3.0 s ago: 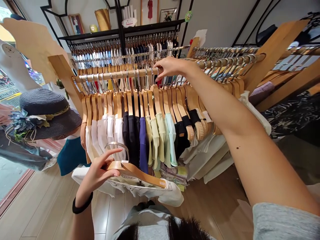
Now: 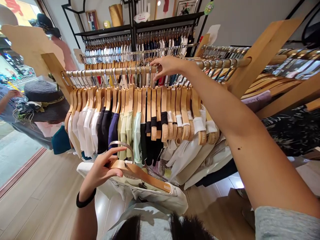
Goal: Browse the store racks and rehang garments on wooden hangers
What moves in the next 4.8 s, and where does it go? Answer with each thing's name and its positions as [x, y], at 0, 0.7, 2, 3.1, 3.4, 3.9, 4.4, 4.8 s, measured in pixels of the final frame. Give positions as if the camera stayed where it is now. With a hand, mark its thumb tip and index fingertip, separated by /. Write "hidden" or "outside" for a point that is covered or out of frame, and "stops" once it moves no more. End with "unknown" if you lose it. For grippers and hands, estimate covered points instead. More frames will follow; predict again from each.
cream embroidered top on wooden hanger: [135, 189] [136, 181] [144, 180] [153, 182] [152, 182] [152, 180] stops
left hand: [122, 173]/[125, 150] [126, 166]/[129, 148] [134, 165]/[136, 148] [143, 166]/[142, 149] [143, 167]/[142, 149] [143, 166]/[143, 148] stops
right hand: [151, 82]/[146, 66] [165, 80]/[163, 69] [222, 75]/[228, 68] [205, 81]/[210, 62] [207, 80]/[213, 64] [204, 80]/[209, 66] [200, 79]/[203, 60] [195, 82]/[195, 61]

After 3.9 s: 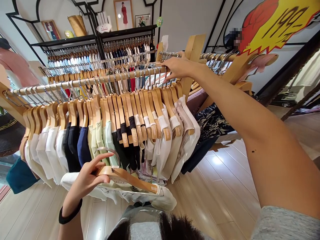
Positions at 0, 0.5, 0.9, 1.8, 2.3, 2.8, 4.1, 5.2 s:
cream embroidered top on wooden hanger: [122, 189] [121, 189] [122, 188] [121, 186] [121, 190] [120, 191] [114, 202] outside
left hand: [109, 177]/[113, 157] [109, 177]/[112, 157] [110, 176]/[113, 155] [109, 174]/[113, 154] [108, 176]/[113, 155] [107, 175]/[112, 155] [100, 179]/[105, 155] outside
right hand: [157, 82]/[160, 70] [154, 82]/[153, 65] [150, 84]/[147, 67] [153, 84]/[151, 67] [145, 84]/[148, 70] [142, 83]/[142, 70] [120, 78]/[117, 52] outside

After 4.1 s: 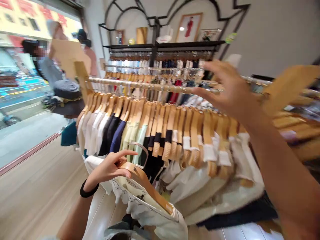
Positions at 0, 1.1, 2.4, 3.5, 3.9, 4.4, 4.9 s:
cream embroidered top on wooden hanger: [136, 203] outside [27, 98] [62, 93] [75, 92] [94, 89] [105, 86]
left hand: [132, 175]/[136, 155] outside [53, 96]/[58, 93] [77, 86]/[80, 86] [86, 83]/[88, 82] [100, 81]/[100, 82] [111, 80]/[111, 80]
right hand: [185, 93]/[191, 69] outside [31, 92]/[35, 97] [60, 82]/[64, 86] [75, 80]/[76, 83] [96, 79]/[96, 82] [105, 76]/[107, 79]

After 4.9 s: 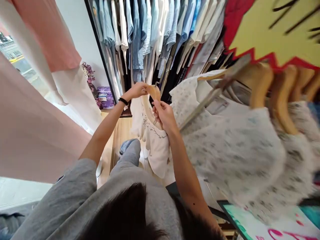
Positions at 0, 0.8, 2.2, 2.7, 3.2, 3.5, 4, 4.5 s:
cream embroidered top on wooden hanger: [151, 132] [169, 87] [235, 72] [245, 74] [266, 60] [276, 55] [269, 58] [250, 65]
left hand: [149, 93]/[150, 93] [187, 76]/[189, 77] outside outside outside outside outside [296, 41]/[294, 40]
right hand: [153, 96]/[154, 106] [181, 72]/[178, 79] [238, 69]/[231, 76] [248, 67]/[234, 73] [279, 49]/[260, 59] [294, 46]/[276, 55] [284, 48]/[264, 59] [268, 59]/[249, 69]

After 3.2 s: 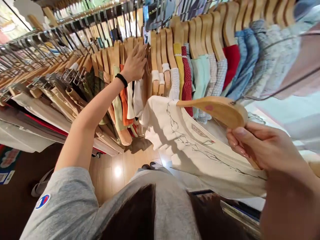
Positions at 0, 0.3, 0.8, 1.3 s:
cream embroidered top on wooden hanger: [200, 150] [193, 154] [204, 147] [213, 161]
left hand: [151, 71]/[156, 64] [150, 68]/[152, 65] [261, 54]/[252, 39] [248, 85]/[260, 79]
right hand: [229, 128]/[230, 139] [208, 119]/[210, 133] [222, 120]/[220, 135] [218, 127]/[217, 139]

